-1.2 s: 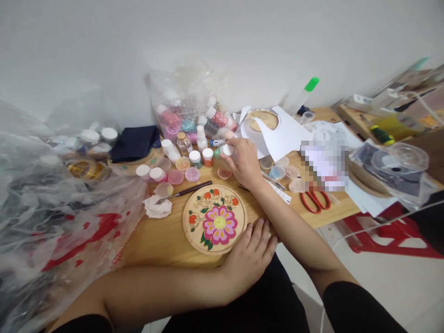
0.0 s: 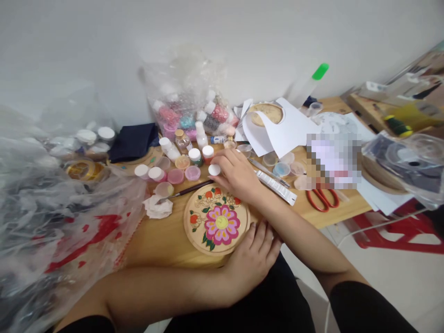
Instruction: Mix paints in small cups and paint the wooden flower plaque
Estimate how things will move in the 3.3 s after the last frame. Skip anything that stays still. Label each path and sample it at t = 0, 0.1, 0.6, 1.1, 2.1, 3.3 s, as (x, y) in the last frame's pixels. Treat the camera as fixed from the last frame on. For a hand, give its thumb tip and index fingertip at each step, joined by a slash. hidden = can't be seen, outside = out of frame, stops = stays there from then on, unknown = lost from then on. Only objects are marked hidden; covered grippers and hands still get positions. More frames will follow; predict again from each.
right hand: (207, 174)/(209, 164) (208, 174)/(209, 163) (210, 175)/(209, 166) (368, 116)/(365, 109) (291, 145)/(271, 135) (270, 152)/(269, 148)

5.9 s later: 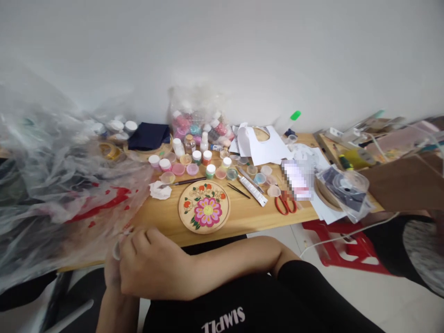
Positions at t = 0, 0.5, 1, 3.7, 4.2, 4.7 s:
small jar of green paint: (211, 173) (211, 173) hidden hidden hidden (138, 259)
white jar cap: (211, 168) (211, 168) hidden hidden hidden (116, 299)
clear plastic cup with hinged lid: (121, 248) (155, 228) (157, 217) (110, 238) (125, 236) (100, 292)
right hand: (121, 256)/(126, 251) (131, 230)/(154, 223) (170, 170)/(178, 178) (119, 222)/(120, 221) (137, 225)/(134, 219) (136, 275)/(117, 279)

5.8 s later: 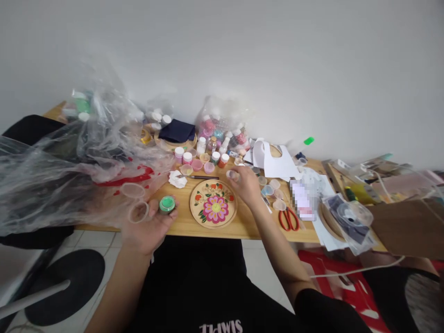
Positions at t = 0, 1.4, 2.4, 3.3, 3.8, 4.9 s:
small jar of green paint: (167, 205) (177, 180) (205, 159) (204, 174) (204, 179) (204, 179)
white jar cap: (231, 174) (221, 171) hidden hidden hidden hidden
clear plastic cup with hinged lid: (139, 213) (146, 189) (171, 181) (182, 186) (184, 186) (178, 185)
left hand: (147, 193)/(143, 216) (156, 170)/(154, 192) (171, 170)/(177, 179) (178, 175)/(187, 181) (181, 175)/(188, 180) (177, 169)/(186, 182)
right hand: (230, 177)/(229, 173) (175, 190)/(172, 173) (205, 167)/(199, 150) (200, 183)/(195, 168) (201, 186)/(194, 176) (203, 189)/(197, 169)

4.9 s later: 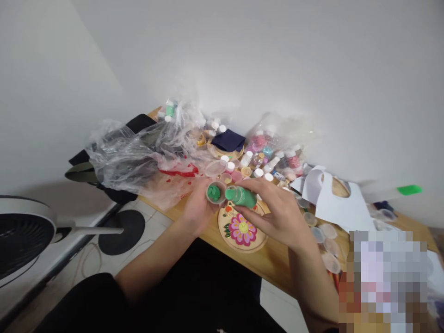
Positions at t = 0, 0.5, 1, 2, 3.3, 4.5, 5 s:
small jar of green paint: (241, 197) (241, 200) (232, 201) (238, 205) (251, 212) (261, 191) (289, 249)
clear plastic cup with hinged lid: (215, 192) (214, 184) (218, 182) (227, 186) (245, 189) (205, 197) (203, 201)
left hand: (218, 177)/(223, 193) (216, 171)/(223, 186) (219, 164)/(224, 182) (236, 160)/(241, 186) (259, 155)/(257, 167) (203, 208)/(206, 197) (209, 207)/(203, 196)
right hand: (237, 206)/(237, 185) (236, 209)/(237, 188) (227, 213)/(229, 192) (232, 217)/(237, 196) (239, 222)/(257, 178) (253, 199)/(259, 183) (282, 249)/(287, 241)

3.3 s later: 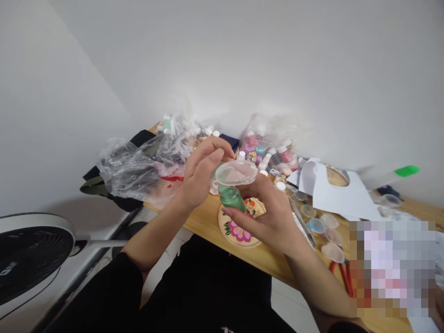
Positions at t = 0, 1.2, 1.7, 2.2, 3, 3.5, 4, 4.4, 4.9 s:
small jar of green paint: (232, 198) (245, 182) (287, 239) (311, 244) outside hidden (405, 249) (301, 305) (230, 259)
clear plastic cup with hinged lid: (222, 178) (202, 196) (203, 201) (205, 200) stops
left hand: (225, 147)/(232, 159) (201, 207)/(203, 196) (208, 207)/(203, 197) unknown
right hand: (225, 210)/(232, 167) (239, 190)/(244, 176) (279, 240)/(285, 232) (306, 248)/(320, 239) outside unknown

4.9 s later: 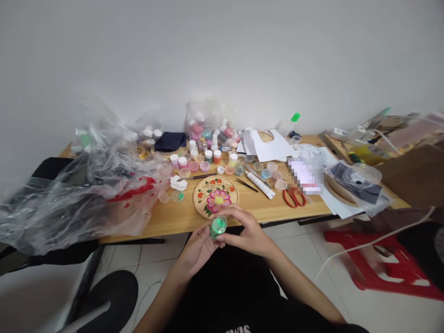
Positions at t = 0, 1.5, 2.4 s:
small jar of green paint: (219, 228) (226, 229) (237, 232)
white jar cap: (221, 169) (240, 225) (250, 230)
left hand: (211, 227)/(217, 229) (225, 234)/(224, 224) (238, 242)/(234, 226)
right hand: (217, 239)/(216, 216) (244, 233)/(232, 219) (250, 236)/(251, 230)

